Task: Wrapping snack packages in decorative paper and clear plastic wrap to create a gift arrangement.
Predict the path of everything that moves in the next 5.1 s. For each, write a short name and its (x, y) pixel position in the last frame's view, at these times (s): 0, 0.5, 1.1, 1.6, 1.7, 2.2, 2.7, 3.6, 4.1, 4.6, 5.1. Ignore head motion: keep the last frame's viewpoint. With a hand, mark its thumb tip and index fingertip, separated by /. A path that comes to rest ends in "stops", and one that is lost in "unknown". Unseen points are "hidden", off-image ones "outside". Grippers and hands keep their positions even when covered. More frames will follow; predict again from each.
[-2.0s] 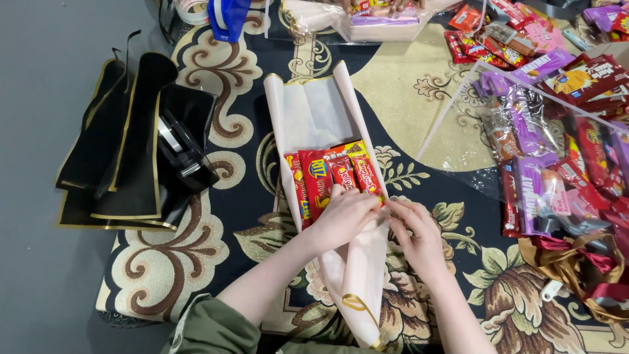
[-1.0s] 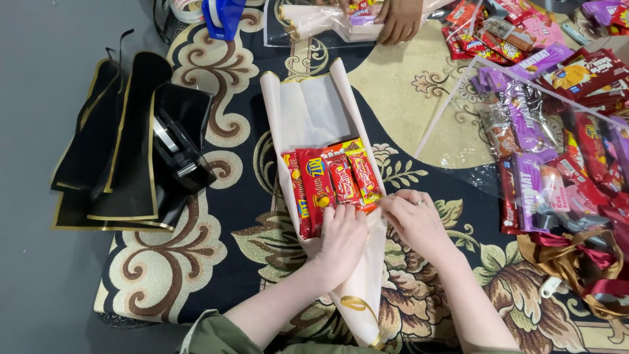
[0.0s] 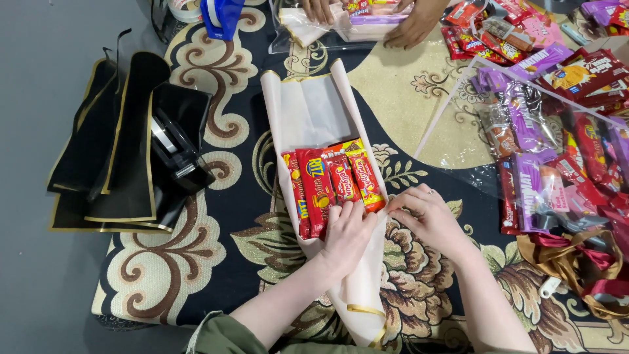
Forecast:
left hand: (368, 216)/(367, 222) (362, 208)/(368, 196) (371, 223)/(365, 217) (373, 221)/(367, 221) (372, 221)/(367, 221) (380, 214)/(384, 210) (388, 214)/(388, 214) (376, 212)/(372, 212) (377, 209)/(371, 210) (373, 208)/(368, 201) (373, 212)/(364, 199)

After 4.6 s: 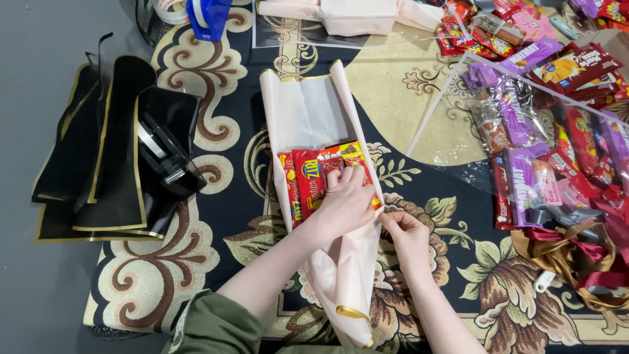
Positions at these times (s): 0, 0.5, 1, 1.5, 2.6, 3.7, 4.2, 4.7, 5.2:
box of red snack packs in pink gold-edged wrapping paper: (328, 189) (329, 189) (330, 189) (351, 235) (360, 248) (365, 238) (352, 225) (344, 216) (344, 216)
left hand: (367, 207)/(362, 201) (367, 212)/(358, 199) (301, 181)/(278, 178) (346, 194)/(364, 177) (320, 233)/(313, 228) (339, 221)/(327, 182) (341, 287)/(336, 284) (348, 283)/(331, 260) (359, 288)/(354, 254)
right hand: (380, 216)/(381, 220) (377, 219)/(381, 221) (392, 205)/(380, 189) (355, 295)/(346, 293) (407, 222)/(404, 215) (402, 226)/(408, 198) (389, 227)/(400, 203) (392, 223)/(395, 203) (374, 285)/(380, 258)

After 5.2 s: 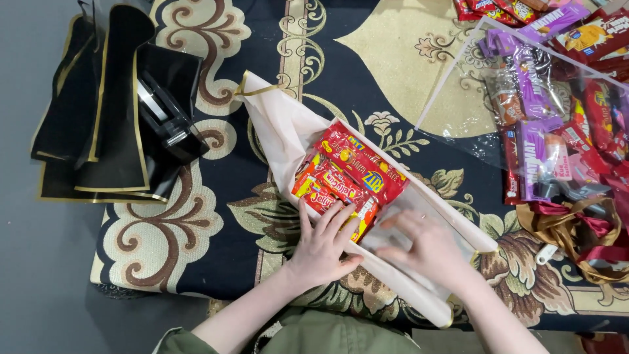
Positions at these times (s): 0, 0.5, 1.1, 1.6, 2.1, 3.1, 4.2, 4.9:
box of red snack packs in pink gold-edged wrapping paper: (348, 183) (350, 176) (339, 156) (339, 155) (338, 155) (336, 158) (335, 156) (333, 154)
left hand: (360, 254)/(357, 220) (347, 237)/(358, 207) (336, 219)/(346, 188) (338, 223)/(346, 188) (337, 215)/(344, 188) (162, 139)/(165, 138) (162, 134)/(167, 134) (183, 153)/(187, 157)
right hand: (375, 251)/(382, 225) (374, 227)/(378, 223) (359, 227)/(355, 221) (354, 230)/(347, 219) (362, 222)/(352, 210) (357, 227)/(350, 213) stops

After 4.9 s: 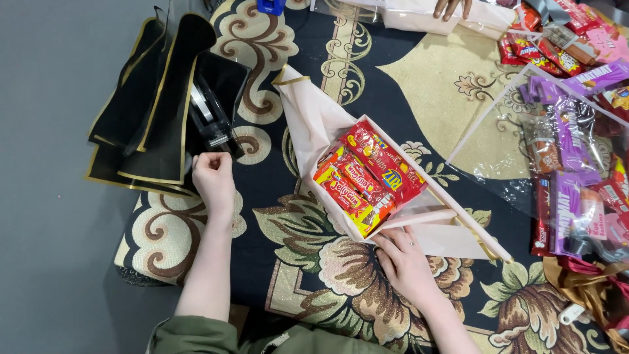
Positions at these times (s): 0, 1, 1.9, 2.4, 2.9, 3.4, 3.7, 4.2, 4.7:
left hand: (225, 156)/(228, 161) (361, 237)/(362, 241) (374, 236)/(372, 232) (374, 235)/(371, 234) (373, 226)/(366, 226) (371, 227)/(363, 222) stops
right hand: (378, 251)/(372, 236) (380, 247)/(378, 235) (386, 235)/(384, 234) (392, 230)/(387, 228) (386, 233)/(386, 234) (378, 237)/(379, 243) (382, 236)/(380, 236) (387, 233)/(377, 238) (382, 238)/(380, 238)

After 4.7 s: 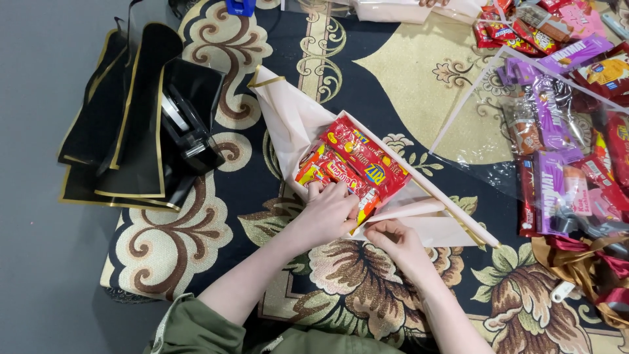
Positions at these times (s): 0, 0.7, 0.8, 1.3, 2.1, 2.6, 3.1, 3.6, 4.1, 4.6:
left hand: (355, 223)/(346, 217) (354, 223)/(347, 218) (354, 222)/(347, 218) (355, 231)/(359, 208) (407, 230)/(401, 231) (394, 234)/(391, 224) (389, 210)/(391, 198) (380, 206)/(392, 200) (221, 144)/(226, 139) (194, 141)/(191, 138)
right hand: (366, 233)/(365, 234) (357, 229)/(361, 233) (357, 229)/(362, 233) (366, 234)/(369, 237) (430, 194)/(427, 185) (425, 200)/(421, 194) (419, 198)/(409, 196) (422, 203)/(403, 195) (416, 214)/(400, 197) (413, 212)/(401, 197)

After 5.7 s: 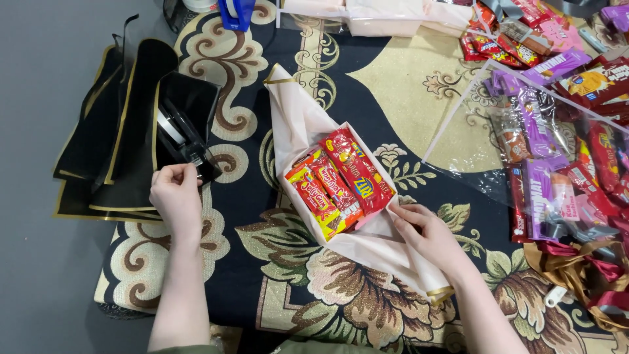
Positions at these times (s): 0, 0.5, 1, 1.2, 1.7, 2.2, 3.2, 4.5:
left hand: (191, 168)/(192, 169) (194, 174)/(195, 175) (195, 174)/(197, 178) (210, 180)/(211, 185) (370, 214)/(369, 215) (373, 217)/(371, 220) (378, 218)/(378, 216) (383, 257)/(376, 230)
right hand: (397, 220)/(390, 204) (398, 224)/(392, 204) (401, 231)/(391, 209) (399, 230)/(389, 210) (398, 217)/(387, 208) (406, 225)/(391, 215) (383, 218)/(383, 212) (391, 219)/(393, 214)

